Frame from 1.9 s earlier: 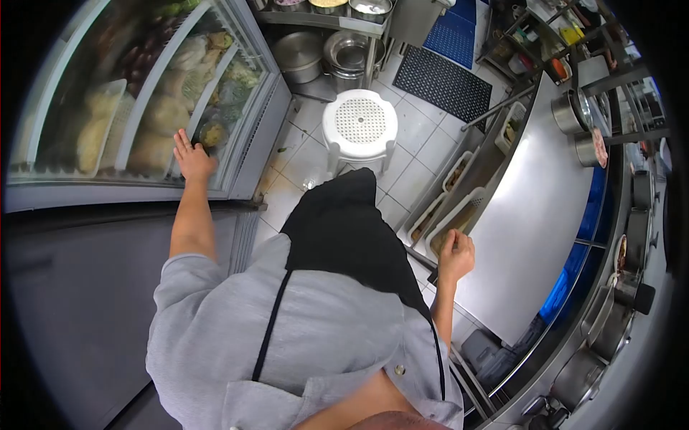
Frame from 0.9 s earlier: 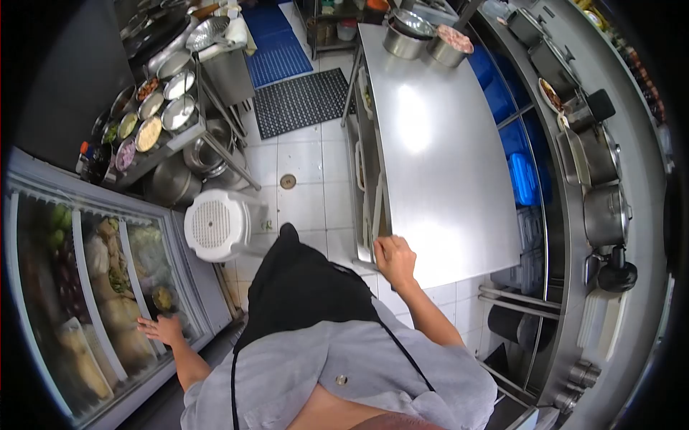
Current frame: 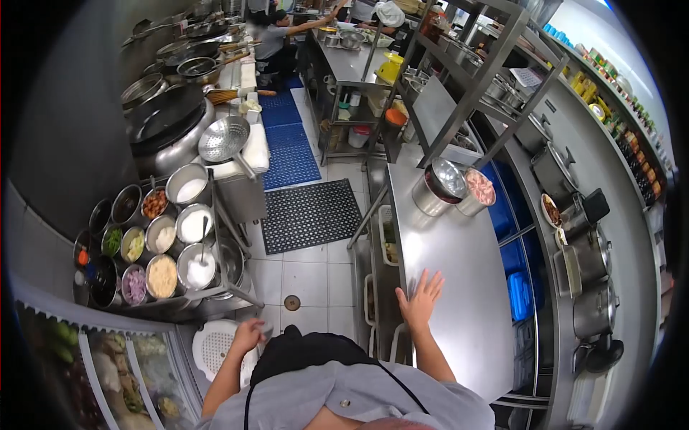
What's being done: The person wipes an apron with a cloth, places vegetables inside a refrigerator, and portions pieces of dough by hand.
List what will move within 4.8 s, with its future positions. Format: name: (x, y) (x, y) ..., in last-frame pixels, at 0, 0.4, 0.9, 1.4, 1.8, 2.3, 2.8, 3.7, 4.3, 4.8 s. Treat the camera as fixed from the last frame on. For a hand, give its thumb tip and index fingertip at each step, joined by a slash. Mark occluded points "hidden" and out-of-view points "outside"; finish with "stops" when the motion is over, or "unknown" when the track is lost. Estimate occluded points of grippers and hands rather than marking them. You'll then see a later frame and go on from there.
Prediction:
cream wiping cloth: hidden (262, 134) (262, 134) (262, 134) (262, 134) (261, 138) (278, 112) (276, 117) (285, 104) (281, 103)
left hand: (256, 330)/(262, 324) (334, 255)/(335, 259) (346, 177)/(351, 196) (295, 136)/(300, 139) (273, 135)/(260, 145) (261, 140)/(258, 144) (276, 118)/(279, 122) (286, 124)/(285, 126) (275, 89)/(277, 89) (276, 91)/(271, 91)
right hand: (398, 290)/(426, 270) (410, 288)/(425, 274) (363, 146)/(362, 141) (324, 139)/(322, 142) (322, 114)/(322, 116) (303, 99)/(301, 102) (294, 108)/(292, 109) (275, 106)/(276, 109) (272, 97)/(266, 107) (274, 104)/(272, 107)

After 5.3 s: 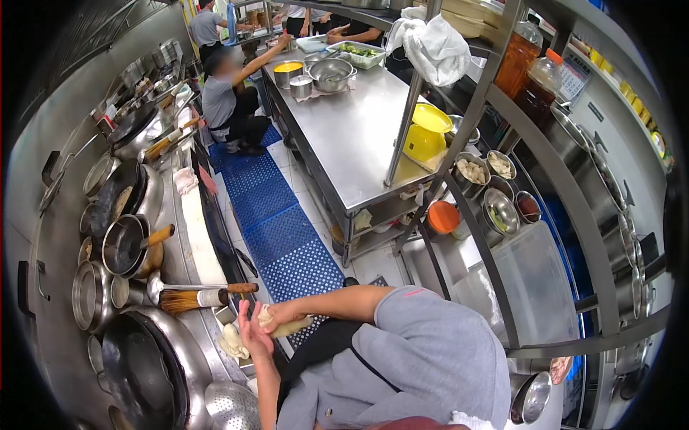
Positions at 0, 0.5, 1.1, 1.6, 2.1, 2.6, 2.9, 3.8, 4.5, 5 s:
left hand: (245, 323)/(244, 301) (251, 318)/(253, 297) (256, 313)/(259, 291) (249, 314)/(254, 294) (242, 316)/(253, 297) (236, 320)/(246, 296) (240, 321)/(246, 298) (253, 315)/(256, 292) (254, 314)/(256, 291) (264, 311)/(262, 291)
right hand: (268, 334)/(262, 331) (270, 332)/(265, 327) (270, 327)/(270, 324) (260, 326)/(258, 322) (263, 328)/(250, 313) (264, 327)/(263, 320) (266, 331)/(266, 322) (270, 327)/(273, 325) (269, 325)/(271, 323) (273, 327)/(280, 323)

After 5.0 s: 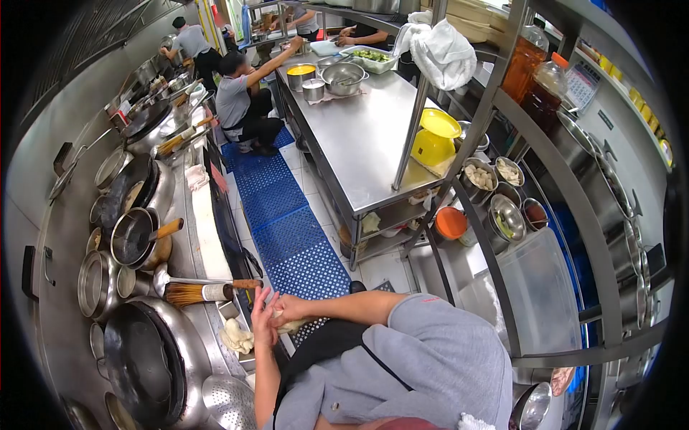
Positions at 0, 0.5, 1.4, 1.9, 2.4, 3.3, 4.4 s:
cream wiping cloth: (287, 325) (288, 323) (295, 329) (263, 327) (265, 329) (294, 324) (289, 325)
left hand: (267, 307)/(266, 288) (257, 305)/(258, 287) (283, 309)/(271, 294) (286, 310)/(266, 286) (310, 317)/(287, 283) (278, 304)/(268, 284) (269, 303)/(264, 287)

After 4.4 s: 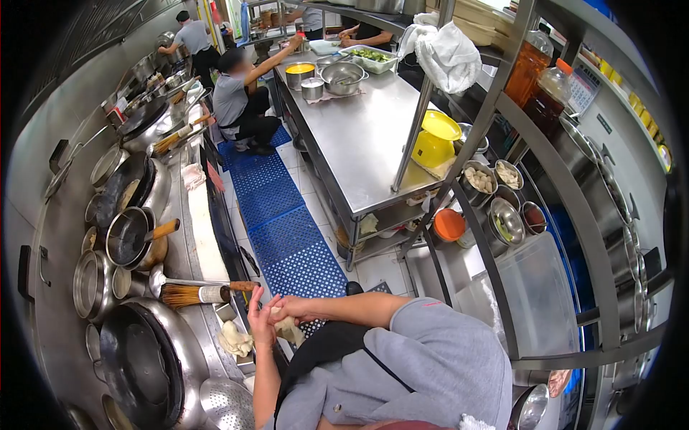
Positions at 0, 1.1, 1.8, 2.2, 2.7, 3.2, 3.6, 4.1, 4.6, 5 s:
cream wiping cloth: (287, 328) (286, 325) (284, 327) (280, 327) (290, 330) (289, 332) (288, 330) (294, 329) (258, 330) (276, 328)
left hand: (267, 306)/(262, 289) (284, 311)/(270, 295) (263, 310)/(260, 293) (257, 309)/(261, 294) (256, 308)/(261, 291) (274, 313)/(271, 292) (274, 315)/(264, 295) (281, 316)/(268, 297) (281, 318)/(269, 296) (259, 316)/(271, 313)
right hand: (270, 318)/(270, 319) (271, 323)/(271, 321) (271, 328)/(272, 327) (279, 327)/(284, 323) (274, 324)/(279, 323) (273, 326)/(270, 321) (271, 323)/(275, 328) (267, 315)/(273, 320) (268, 298)/(262, 300) (264, 325)/(268, 330)

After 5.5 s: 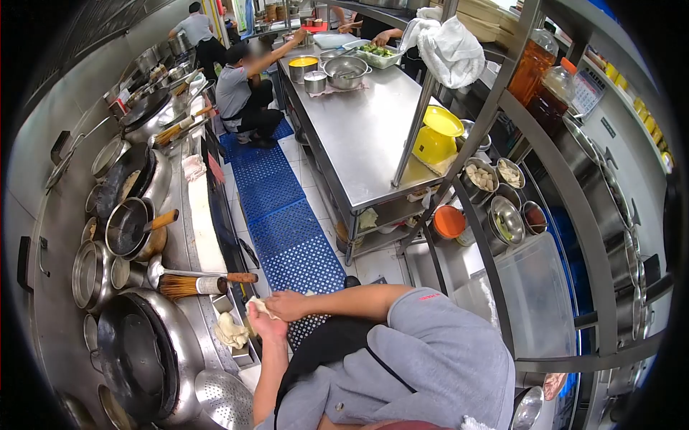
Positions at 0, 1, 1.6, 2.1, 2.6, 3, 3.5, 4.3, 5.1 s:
cream wiping cloth: (264, 309) (283, 308) (268, 311) (256, 312) (262, 305) (258, 304) (263, 293) (264, 290) (258, 309)
left hand: (251, 301)/(263, 291) (250, 294)/(262, 290) (257, 288)/(238, 267) (253, 290)/(223, 264) (244, 285)/(212, 267) (267, 299)/(247, 271) (279, 310)/(286, 310) (285, 301)/(282, 300) (251, 294)/(258, 279)
right hand: (272, 314)/(269, 306) (272, 298)/(273, 305) (256, 287)/(250, 295) (255, 293)/(247, 296) (253, 294)/(249, 296) (269, 288)/(259, 287) (261, 275)/(253, 275) (261, 271)/(269, 265) (246, 288)/(249, 285)

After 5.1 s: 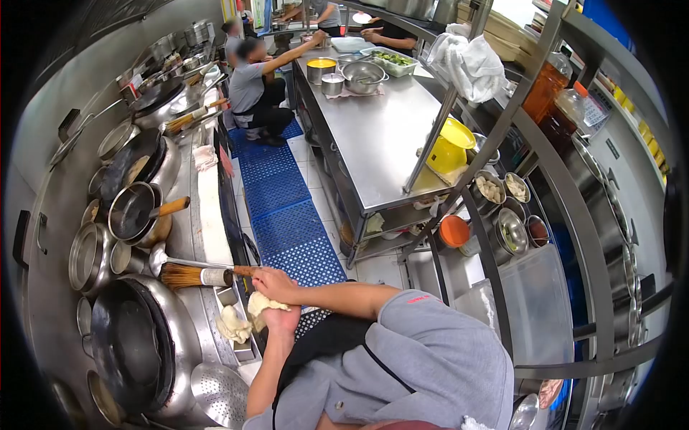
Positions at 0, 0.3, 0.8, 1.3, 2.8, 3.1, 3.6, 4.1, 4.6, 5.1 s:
cream wiping cloth: (263, 304) (256, 289) (258, 287) (265, 288) (260, 317) stops
left hand: (259, 289)/(267, 274) (257, 277)/(266, 270) (254, 278)/(265, 275) (287, 290)/(287, 287) (296, 290)/(292, 293) (312, 270)/(306, 269) (323, 280)/(321, 277) (298, 284)/(298, 292) (296, 302)/(297, 304) (277, 311)/(270, 312)
right hand: (254, 282)/(257, 280) (273, 291)/(269, 282) (268, 310)/(279, 302) (281, 268)/(288, 268) (365, 178)/(364, 182) (365, 179)/(364, 184) (364, 181)/(364, 184) (360, 184)/(362, 190) (360, 184)/(362, 189) (359, 181)/(363, 180)

